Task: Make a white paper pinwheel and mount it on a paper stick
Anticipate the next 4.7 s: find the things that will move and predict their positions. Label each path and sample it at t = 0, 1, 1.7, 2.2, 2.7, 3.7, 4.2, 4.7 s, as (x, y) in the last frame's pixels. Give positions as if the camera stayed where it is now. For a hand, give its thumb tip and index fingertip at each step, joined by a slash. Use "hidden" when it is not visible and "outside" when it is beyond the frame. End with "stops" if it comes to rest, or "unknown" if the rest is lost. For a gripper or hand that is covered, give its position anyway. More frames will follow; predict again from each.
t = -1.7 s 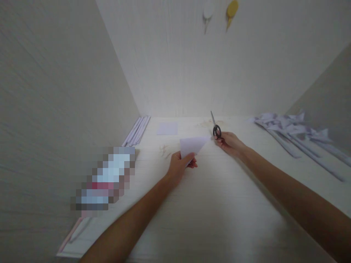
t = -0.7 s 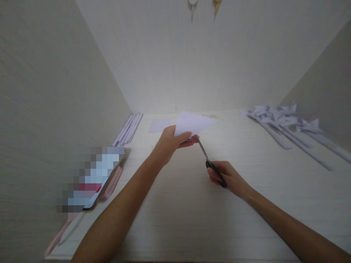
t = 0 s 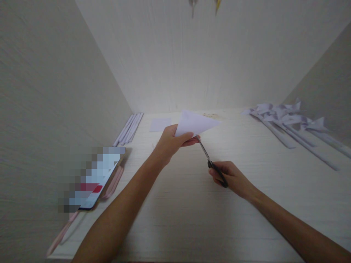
white square paper with diagonal creases: (194, 123) (185, 125) (185, 150) (183, 149) (184, 149) (198, 156) stops
black-handled scissors: (210, 161) (223, 156) (205, 120) (200, 122) stops
left hand: (196, 133)/(197, 133) (189, 134)/(189, 133) (189, 161)/(187, 160) (189, 159)/(187, 157) (188, 160)/(188, 156) (197, 163)/(199, 174) (196, 163)/(202, 174) (192, 161)/(199, 175)
right hand: (207, 169)/(218, 179) (224, 163)/(227, 177) (206, 124)/(211, 123) (204, 125)/(207, 124) (208, 129)/(209, 126) (216, 148)/(211, 166) (211, 148)/(209, 162) (210, 148)/(209, 161)

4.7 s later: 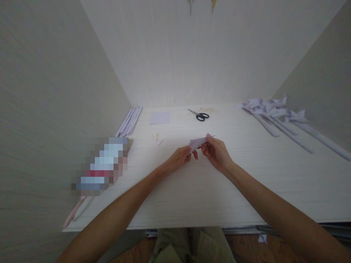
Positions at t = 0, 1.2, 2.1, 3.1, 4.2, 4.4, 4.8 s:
white square paper with diagonal creases: (198, 142) (192, 146) (191, 147) (191, 146) (184, 141) stops
left hand: (190, 144)/(197, 159) (182, 137)/(187, 147) (191, 148)/(191, 145) (192, 147)/(190, 145) (183, 140)/(182, 140) stops
right hand: (207, 134)/(205, 146) (200, 142)/(199, 140) (200, 142)/(198, 142) (199, 142)/(197, 143) (207, 114)/(206, 115) (204, 116)/(204, 116) (200, 118)/(203, 117)

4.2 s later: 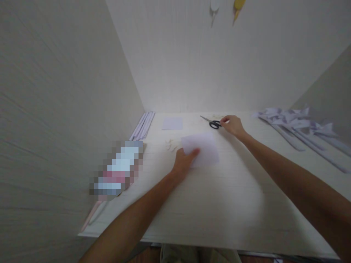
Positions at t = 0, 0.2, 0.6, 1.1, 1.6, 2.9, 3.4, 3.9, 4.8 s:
white square paper with diagonal creases: (200, 149) (200, 149) (201, 148) (201, 149) (202, 150) (224, 130) (224, 131) (208, 117) (210, 117)
black-handled scissors: (211, 122) (211, 122) (211, 122) (213, 119) (240, 143) (260, 147) (254, 149) (230, 149) (223, 155)
left hand: (199, 149)/(197, 148) (200, 149)/(199, 147) (200, 148)/(200, 147) (201, 149)/(199, 148) (201, 149)/(200, 150) (220, 132)/(217, 129) (218, 131)/(217, 127) (203, 118)/(199, 113) (204, 118)/(200, 113)
right hand: (222, 122)/(220, 122) (218, 123)/(218, 123) (214, 125)/(216, 124) (215, 123)/(216, 126) (225, 148)/(229, 150) (234, 149)/(240, 149) (228, 151)/(235, 150) (226, 157)/(223, 169) (218, 163)/(222, 171)

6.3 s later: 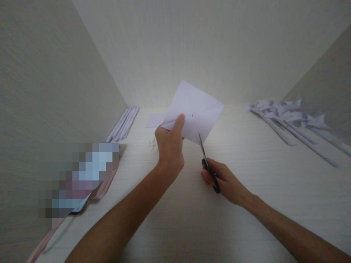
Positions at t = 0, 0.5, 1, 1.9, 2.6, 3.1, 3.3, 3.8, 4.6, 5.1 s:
white square paper with diagonal creases: (192, 114) (193, 114) (192, 114) (197, 119) (197, 119) (199, 120) (199, 121) (199, 121) (200, 139) (228, 122)
black-handled scissors: (205, 159) (204, 159) (204, 159) (205, 157) (206, 157) (207, 157) (207, 157) (206, 156) (236, 149) (254, 146)
left hand: (190, 112)/(184, 115) (190, 113)/(185, 116) (189, 112)/(185, 116) (193, 118)/(190, 124) (194, 118)/(191, 124) (194, 120)/(193, 125) (195, 121)/(193, 125) (192, 121)/(192, 125) (200, 137)/(194, 131) (219, 140)/(216, 145)
right hand: (198, 171)/(208, 177) (198, 171)/(207, 176) (198, 170)/(209, 178) (198, 169)/(207, 177) (198, 169)/(208, 176) (198, 168)/(208, 175) (199, 168)/(208, 175) (198, 168)/(208, 175) (211, 156)/(220, 157) (225, 145)/(235, 151)

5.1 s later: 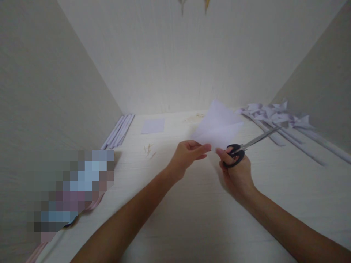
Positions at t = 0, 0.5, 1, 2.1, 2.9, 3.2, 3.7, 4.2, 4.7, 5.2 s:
white square paper with diagonal creases: (218, 126) (187, 124) (183, 115) (186, 118) stops
black-handled scissors: (243, 148) (226, 151) (204, 159) (200, 162) stops
left hand: (211, 144)/(209, 148) (193, 133)/(190, 133) (189, 125)/(185, 125) (192, 128)/(189, 129) stops
right hand: (217, 148)/(227, 153) (203, 159)/(211, 160) (198, 167)/(202, 183) (193, 170)/(202, 183) stops

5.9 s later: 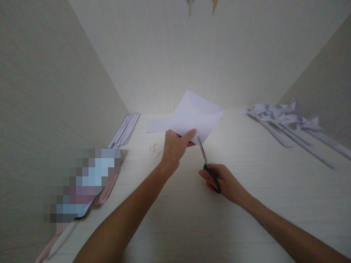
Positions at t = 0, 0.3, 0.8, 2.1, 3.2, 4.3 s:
white square paper with diagonal creases: (194, 118) (194, 118) (198, 117) (204, 124) stops
left hand: (199, 129)/(194, 129) (199, 129)/(195, 128) (199, 131)/(198, 130) (205, 138)/(203, 134) (206, 139)/(204, 136) (206, 141)/(205, 136)
right hand: (197, 171)/(210, 183) (198, 171)/(210, 184) (199, 168)/(210, 180) (200, 165)/(209, 179) stops

